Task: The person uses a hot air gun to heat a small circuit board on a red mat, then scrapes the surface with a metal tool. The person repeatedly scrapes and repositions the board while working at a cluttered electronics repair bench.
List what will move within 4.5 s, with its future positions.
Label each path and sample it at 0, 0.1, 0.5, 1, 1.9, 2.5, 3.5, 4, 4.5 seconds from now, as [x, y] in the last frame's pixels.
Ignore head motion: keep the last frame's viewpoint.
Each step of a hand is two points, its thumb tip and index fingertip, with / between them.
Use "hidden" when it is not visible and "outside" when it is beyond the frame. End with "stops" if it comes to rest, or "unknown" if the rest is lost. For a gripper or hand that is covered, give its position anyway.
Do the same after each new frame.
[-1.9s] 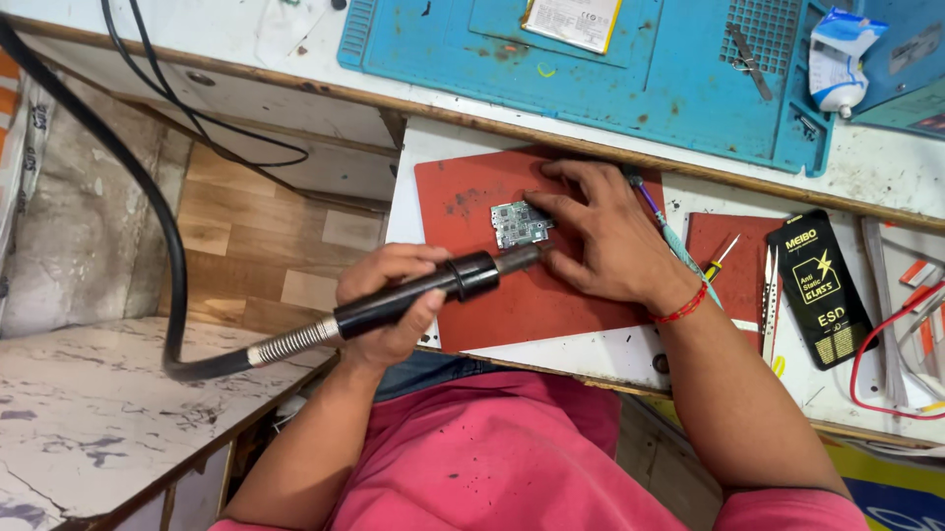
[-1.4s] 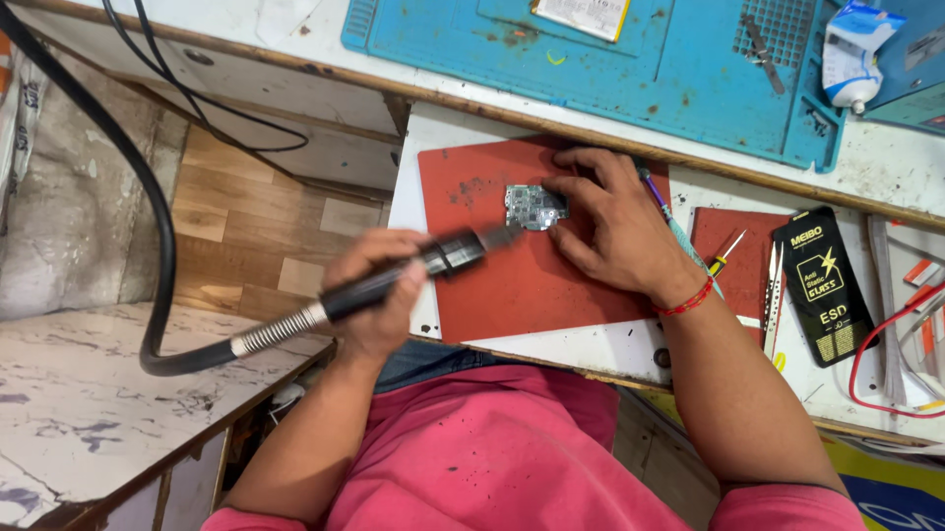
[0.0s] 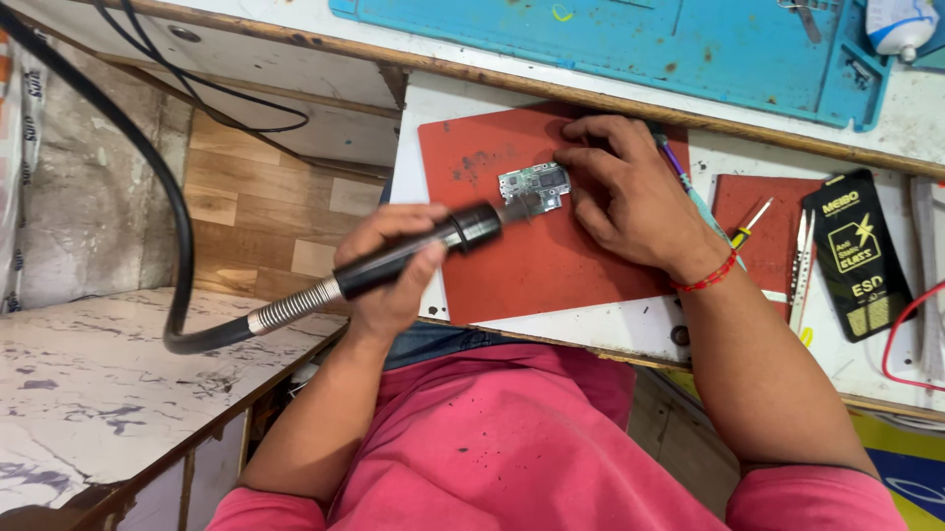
black hot air gun: [409, 255] [409, 233] [403, 234] [378, 226] [389, 267] [385, 245] [385, 233] [399, 229] [387, 233]
left hand: [441, 242]/[426, 222] [435, 234]/[416, 206] [430, 226]/[416, 206] [394, 213]/[389, 201] [430, 261]/[412, 233] [409, 237]/[394, 216] [399, 222]/[404, 202] [420, 222]/[420, 201] [409, 221]/[407, 203]
right hand: [583, 194]/[562, 153] [582, 194]/[561, 153] [578, 191]/[562, 152] [555, 209]/[545, 158] [571, 205]/[557, 148] [574, 203]/[561, 146] [564, 213]/[549, 155] [606, 221]/[796, 93] [598, 240]/[734, 117]

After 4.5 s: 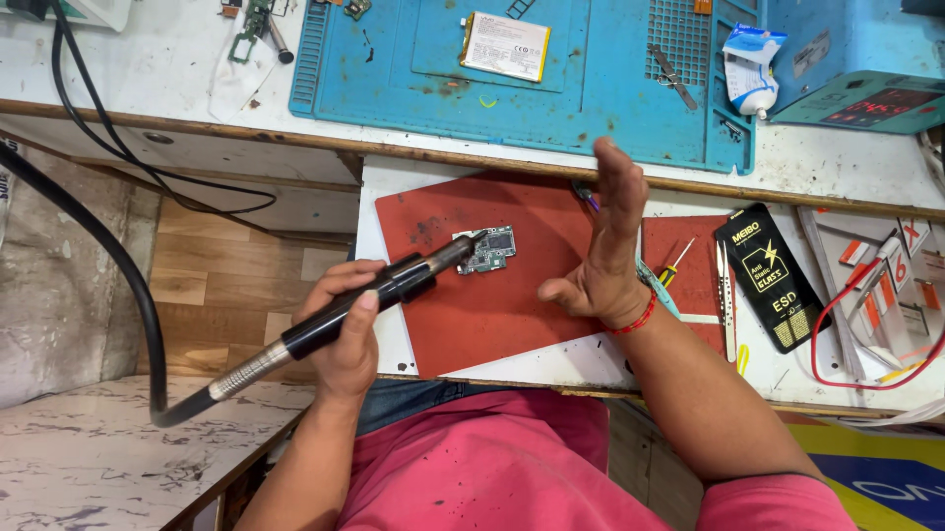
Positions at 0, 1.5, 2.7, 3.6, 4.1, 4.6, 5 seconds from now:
black hot air gun: [351, 308] [374, 321] [374, 328] [372, 316] [358, 308] [357, 300] [354, 321]
left hand: [371, 294]/[368, 278] [398, 312]/[392, 292] [400, 325]/[396, 288] [392, 306]/[384, 282] [378, 299]/[365, 281] [374, 297]/[360, 278] [364, 304]/[359, 291]
right hand: [546, 295]/[637, 184] [523, 244]/[513, 219] [532, 232]/[510, 198] [529, 247]/[509, 207] stops

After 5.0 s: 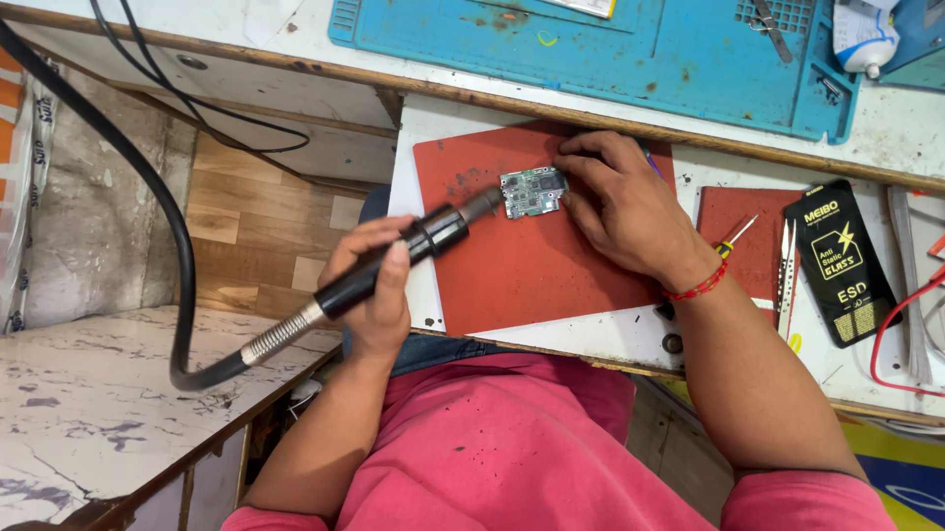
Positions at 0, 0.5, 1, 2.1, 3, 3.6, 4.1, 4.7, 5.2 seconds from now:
black hot air gun: [385, 265] [394, 258] [402, 259] [418, 279] [397, 257] [401, 251] [401, 250] [386, 265] [380, 260]
left hand: [397, 249]/[392, 236] [413, 243]/[402, 227] [423, 251]/[411, 229] [453, 274]/[440, 253] [416, 241]/[413, 229] [421, 239]/[414, 225] [423, 241]/[415, 228] [397, 254]/[393, 239] [391, 253]/[390, 241]
right hand: [567, 199]/[557, 157] [565, 200]/[553, 160] [564, 207]/[550, 170] [566, 214]/[545, 170] [543, 209]/[589, 108] [547, 202]/[616, 89] [524, 248]/[535, 152] [559, 218]/[552, 182] [560, 223]/[543, 173]

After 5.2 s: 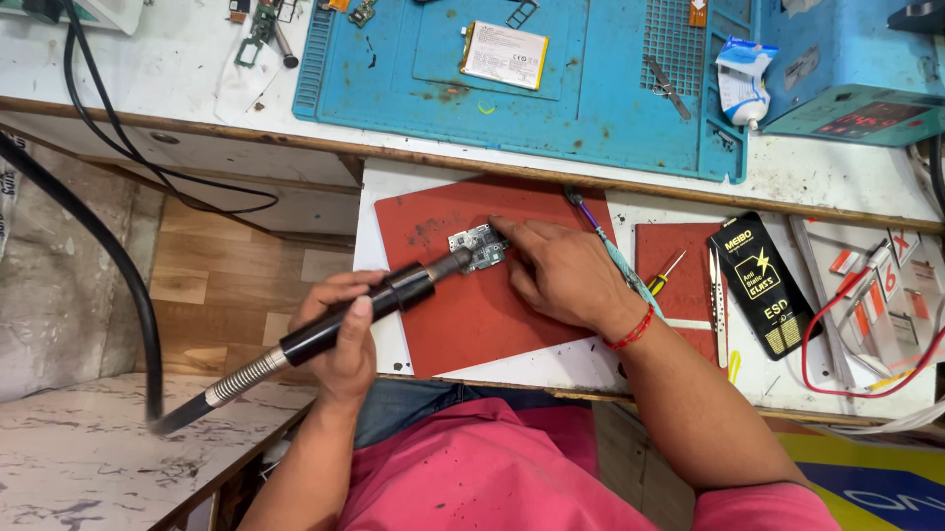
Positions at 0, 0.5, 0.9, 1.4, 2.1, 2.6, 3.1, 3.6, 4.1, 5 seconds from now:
black hot air gun: [351, 317] [343, 316] [354, 319] [351, 325] [361, 333] [349, 333] [359, 336] [349, 339] [406, 326] [60, 40]
left hand: [362, 310]/[360, 297] [356, 303]/[355, 295] [372, 306]/[370, 294] [362, 314]/[360, 299] [386, 317]/[376, 303] [372, 318]/[366, 305] [367, 322]/[359, 309] [364, 316]/[358, 310] [374, 335]/[386, 301] [64, 58]/[95, 34]
right hand: [519, 267]/[499, 223] [513, 263]/[497, 225] [510, 261]/[497, 224] [510, 256]/[498, 221] [511, 259]/[496, 223] [513, 260]/[494, 227] [519, 264]/[501, 231] [526, 268]/[508, 236] [479, 318]/[473, 266] [509, 287]/[506, 257]

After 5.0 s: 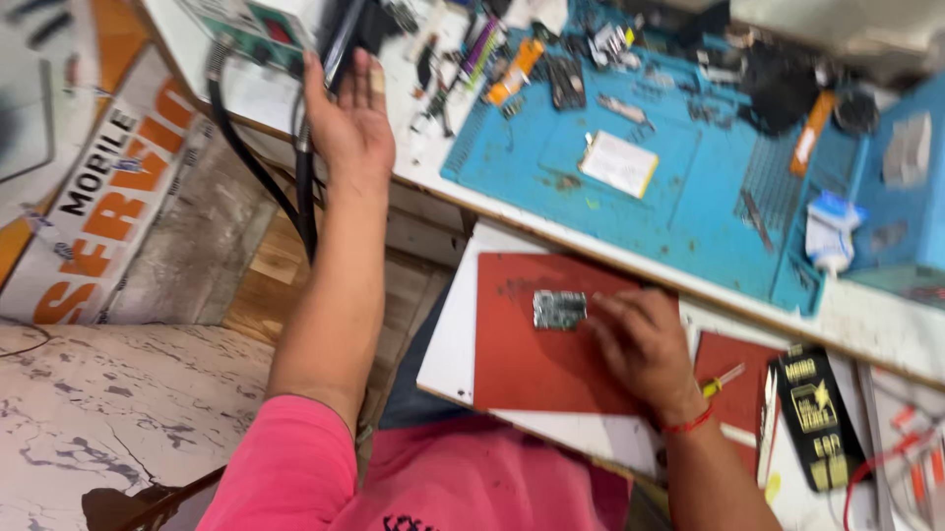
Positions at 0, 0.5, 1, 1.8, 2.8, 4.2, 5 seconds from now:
black hot air gun: [334, 59] [360, 47] [396, 31] stops
small circuit board: [560, 310] [560, 310] [587, 295] [591, 308] [588, 303] [591, 295] [583, 298]
purple and teal toothbrush: [692, 328] [692, 328] [650, 321] [597, 338] [608, 303] [593, 324] [583, 326]
left hand: [307, 64]/[329, 51] [355, 89]/[380, 95] [574, 311]/[577, 281] [581, 331]/[577, 294] [570, 326]/[559, 288] [570, 317]/[563, 281] [555, 322]/[553, 285]
right hand: [588, 329]/[593, 302] [738, 374]/[757, 370] [660, 343]/[663, 323] [618, 376]/[613, 327] [630, 351]/[609, 298] [614, 373]/[594, 319] [608, 373]/[589, 324]

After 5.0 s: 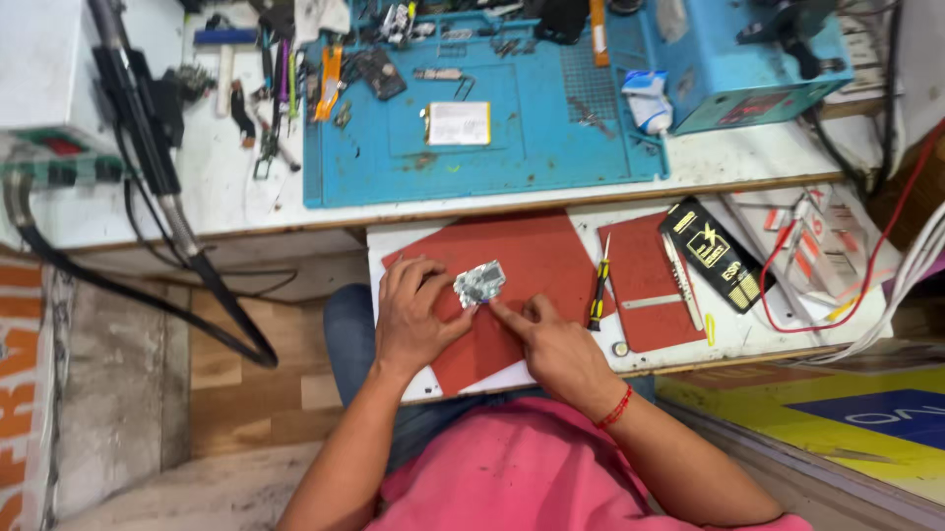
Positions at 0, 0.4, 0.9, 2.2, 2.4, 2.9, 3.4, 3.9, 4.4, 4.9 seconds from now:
small circuit board: [478, 283] [481, 286] [476, 282] [457, 286] [461, 289] [464, 282] stops
purple and teal toothbrush: [493, 305] [492, 308] [481, 306] [479, 297] [487, 294] [488, 288] [469, 303] [477, 305] [500, 285] [499, 267]
left hand: [467, 313]/[451, 282] [470, 312]/[452, 280] [466, 310]/[447, 279] [447, 311]/[425, 281] [453, 311]/[429, 276] [458, 308]/[432, 279] [454, 309]/[431, 281] [458, 313]/[433, 279] [463, 315]/[436, 277] [463, 309]/[440, 271]
right hand: [531, 336]/[498, 301] [529, 333]/[492, 301] [523, 335]/[482, 298] [525, 319]/[489, 285] [517, 321]/[485, 283] [517, 316]/[485, 278] [520, 323]/[481, 284] [521, 330]/[483, 293] [526, 329]/[486, 291] [524, 315]/[492, 274]

